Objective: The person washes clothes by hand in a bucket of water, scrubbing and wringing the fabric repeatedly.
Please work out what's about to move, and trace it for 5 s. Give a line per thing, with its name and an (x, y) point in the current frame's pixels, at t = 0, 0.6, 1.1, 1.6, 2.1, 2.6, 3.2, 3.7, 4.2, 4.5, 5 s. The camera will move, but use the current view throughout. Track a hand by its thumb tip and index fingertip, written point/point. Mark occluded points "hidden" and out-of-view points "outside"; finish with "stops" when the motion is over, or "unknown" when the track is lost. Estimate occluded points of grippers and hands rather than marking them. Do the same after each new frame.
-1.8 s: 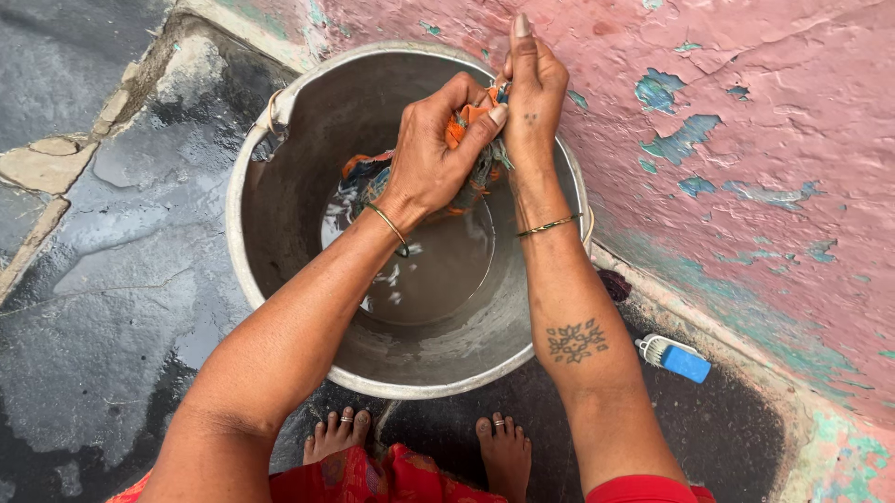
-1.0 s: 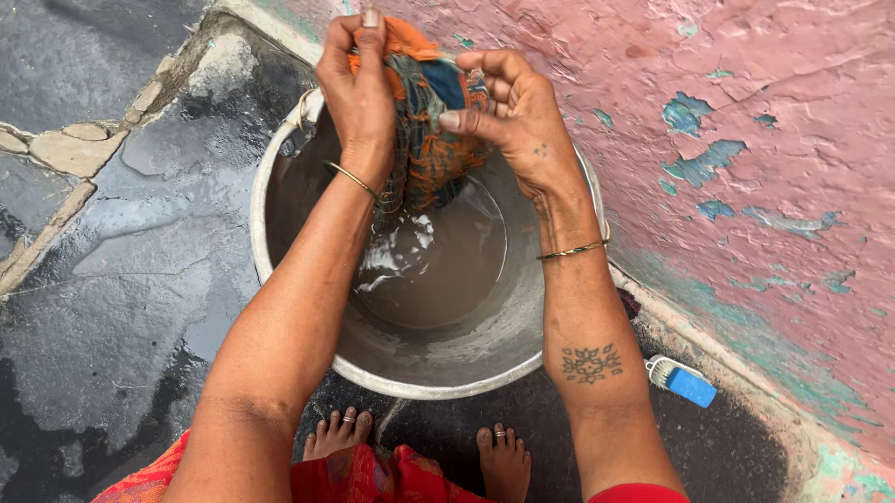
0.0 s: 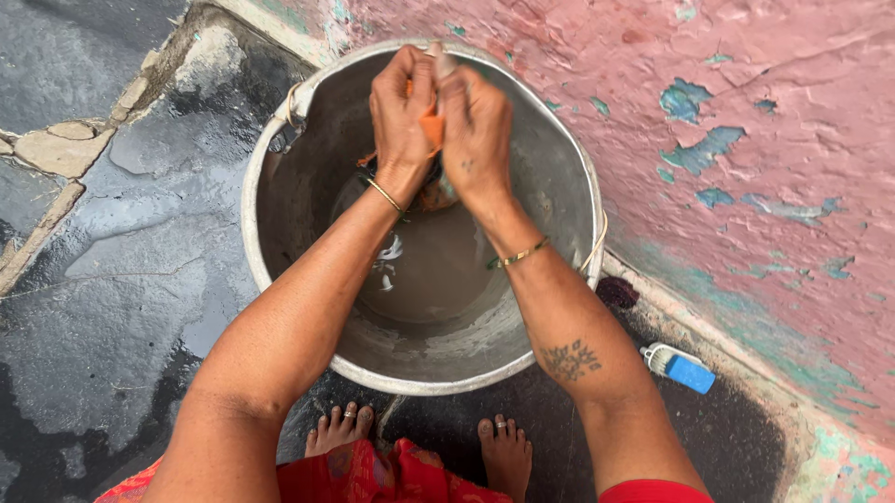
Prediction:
orange and blue patterned cloth: (431, 140) (487, 143) (432, 148) (417, 133) (452, 121) (472, 159) (459, 135) (436, 146) (474, 142) (446, 137) (471, 125)
left hand: (428, 49)/(427, 85) (500, 90)/(483, 115) (401, 27)/(400, 61) (333, 5)/(352, 38) (387, 13)/(397, 52) (474, 57)/(460, 97) (411, 26)/(433, 59) (382, 26)/(410, 71) (407, 35)/(435, 90) (348, 12)/(387, 65) (378, 19)/(397, 52)
right hand: (453, 68)/(446, 107) (535, 41)/(515, 75) (461, 61)/(438, 97) (450, 118)/(451, 90) (503, 70)/(486, 83) (520, 61)/(496, 91) (489, 83)/(492, 84) (470, 93)/(470, 128) (539, 57)/(522, 89) (472, 104)/(476, 81) (568, 72)/(559, 65)

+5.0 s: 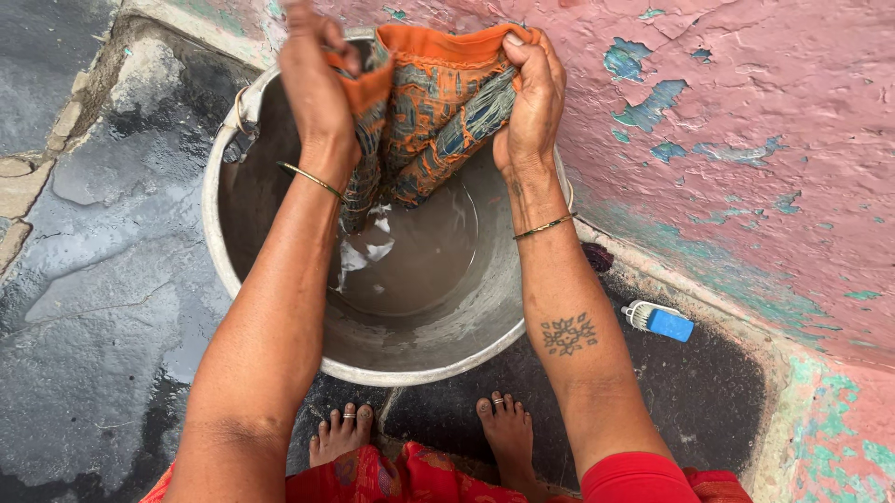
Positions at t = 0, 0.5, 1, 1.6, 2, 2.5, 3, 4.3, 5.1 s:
orange and blue patterned cloth: (427, 112) (434, 106) (451, 145) (406, 112) (411, 102) (428, 133) (413, 115) (419, 111) (409, 128)
left hand: (315, 12)/(341, 45) (390, 30)/(375, 64) (438, 67)/(447, 94) (343, 7)/(354, 21) (341, 9)/(338, 32) (398, 55)/(407, 70) (355, 15)/(369, 36) (394, 49)/(393, 38) (383, 41)/(378, 32)
right hand: (516, 46)/(506, 40) (517, 34)/(504, 48) (479, 36)/(469, 72) (442, 47)/(437, 43) (476, 27)/(468, 41) (429, 38)/(430, 65) (450, 57)/(457, 30) (457, 49)/(464, 17) (409, 148)/(421, 96)

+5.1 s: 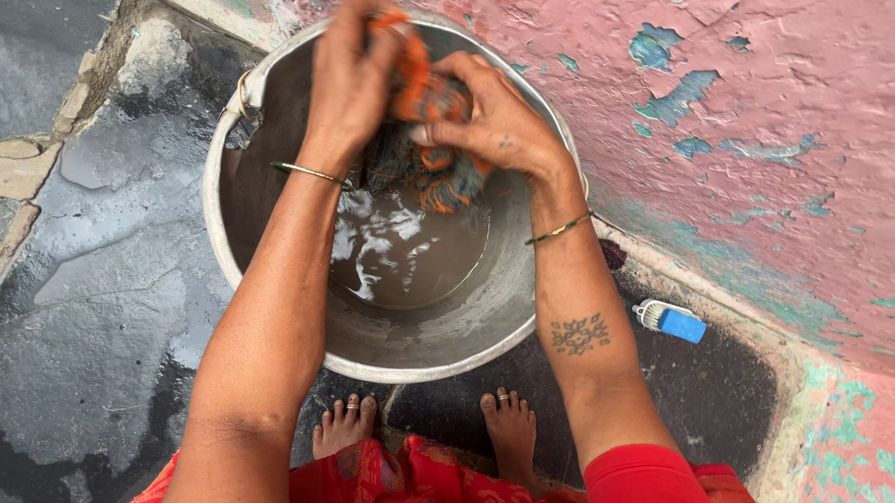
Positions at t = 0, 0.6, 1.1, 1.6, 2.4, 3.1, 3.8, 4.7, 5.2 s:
orange and blue patterned cloth: (422, 119) (458, 121) (434, 158) (424, 139) (425, 179) (417, 147) (450, 108) (425, 122) (427, 146)
left hand: (400, 27)/(395, 17) (410, 44)/(390, 73) (412, 38)/(431, 56) (400, 19)/(394, 39) (393, 23)/(399, 53) (397, 9)/(397, 29) (415, 53)/(409, 45) (398, 54)/(411, 36) (423, 96)/(398, 40)
right hand: (422, 139)/(435, 86) (521, 10)/(492, 0) (449, 31)/(436, 51) (423, 53)/(417, 41) (416, 72)/(412, 80) (412, 72)/(404, 65) (539, 14)/(525, 45) (440, 53)/(449, 50) (415, 103)/(426, 50)

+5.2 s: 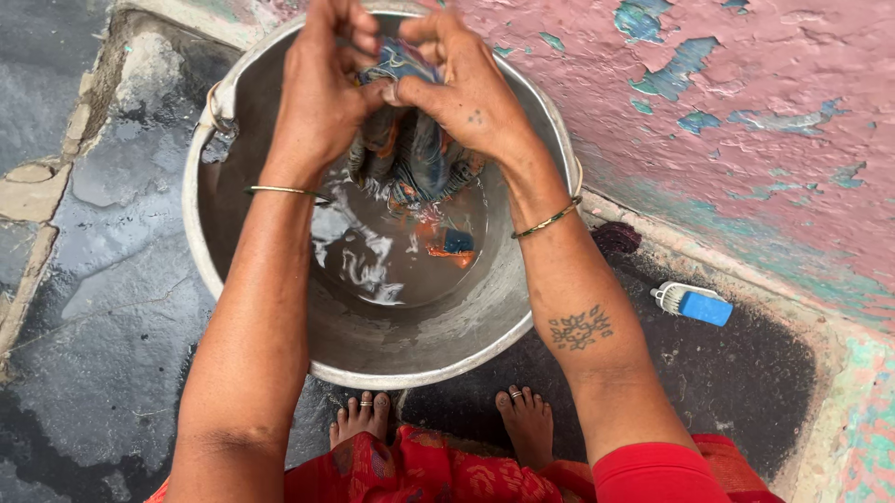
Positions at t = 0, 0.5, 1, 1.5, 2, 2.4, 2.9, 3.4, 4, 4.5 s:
orange and blue patterned cloth: (413, 140) (430, 107) (391, 173) (391, 140) (399, 135) (412, 103) (418, 144) (405, 146) (433, 114) (374, 170)
left hand: (404, 88)/(370, 31) (412, 133)/(392, 98) (353, 42)/(370, 48) (369, 26)/(372, 35) (369, 25)/(367, 39) (346, 15)/(368, 51) (388, 28)/(413, 59) (378, 13)/(367, 49) (416, 56)/(384, 66) (328, 19)/(351, 47)
right hand: (395, 96)/(402, 39) (461, 10)/(445, 21) (392, 51)/(391, 69) (382, 42)/(392, 13) (392, 33)/(386, 35) (469, 0)/(463, 36) (426, 15)/(425, 24) (366, 79)/(376, 72) outside/(519, 25) (380, 84)/(385, 97)

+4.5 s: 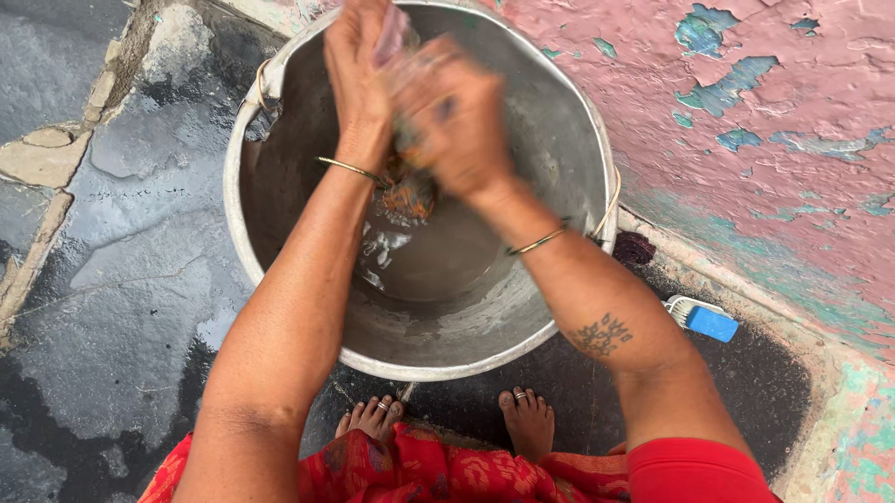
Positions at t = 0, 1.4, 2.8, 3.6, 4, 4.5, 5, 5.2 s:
orange and blue patterned cloth: (406, 154) (503, 100) (454, 99) (414, 115) (470, 109) (473, 116) (394, 195) (401, 200)
left hand: outside/(390, 24) (496, 114)/(466, 60) (438, 2)/(433, 18) outside/(379, 12) (514, 83)/(462, 1) (470, 126)/(467, 74) (442, 264)/(443, 247) (447, 270)/(452, 250)
right hand: (428, 65)/(427, 79) (602, 8)/(602, 9) (498, 8)/outside (414, 46)/(419, 57) outside/(500, 9) outside/(508, 9) (479, 18)/(472, 26) (483, 20)/(483, 28)

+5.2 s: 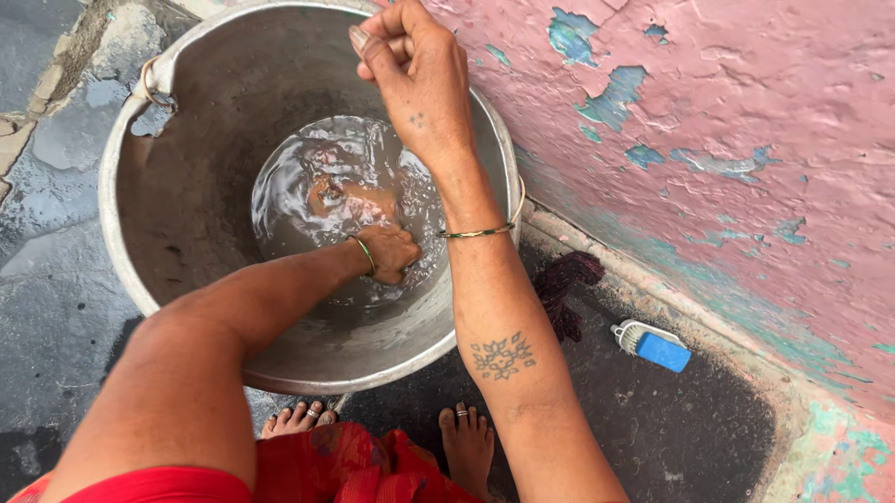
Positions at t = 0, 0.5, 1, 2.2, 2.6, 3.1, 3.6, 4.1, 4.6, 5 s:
orange and blue patterned cloth: (357, 207) (364, 171) (375, 147) (341, 119) (354, 163) (387, 120) (334, 126) (363, 117) (347, 129) (362, 98)
left hand: (399, 278)/(409, 259) (365, 165)/(356, 115) (385, 155)/(386, 111) (333, 116)/(314, 19) (346, 99)/(340, 54) (367, 111)/(348, 107) (300, 19)/(349, 57) (309, 72)/(337, 82) (319, 33)/(328, 34) (323, 21)/(323, 35)
right hand: (356, 28)/(363, 36) (361, 25)/(372, 40) outside/(403, 15) (339, 133)/(358, 79) (336, 131)/(330, 74) outside/(431, 0) (307, 56)/(321, 85) outside/(391, 40) (340, 50)/(343, 39) (405, 0)/(405, 3)

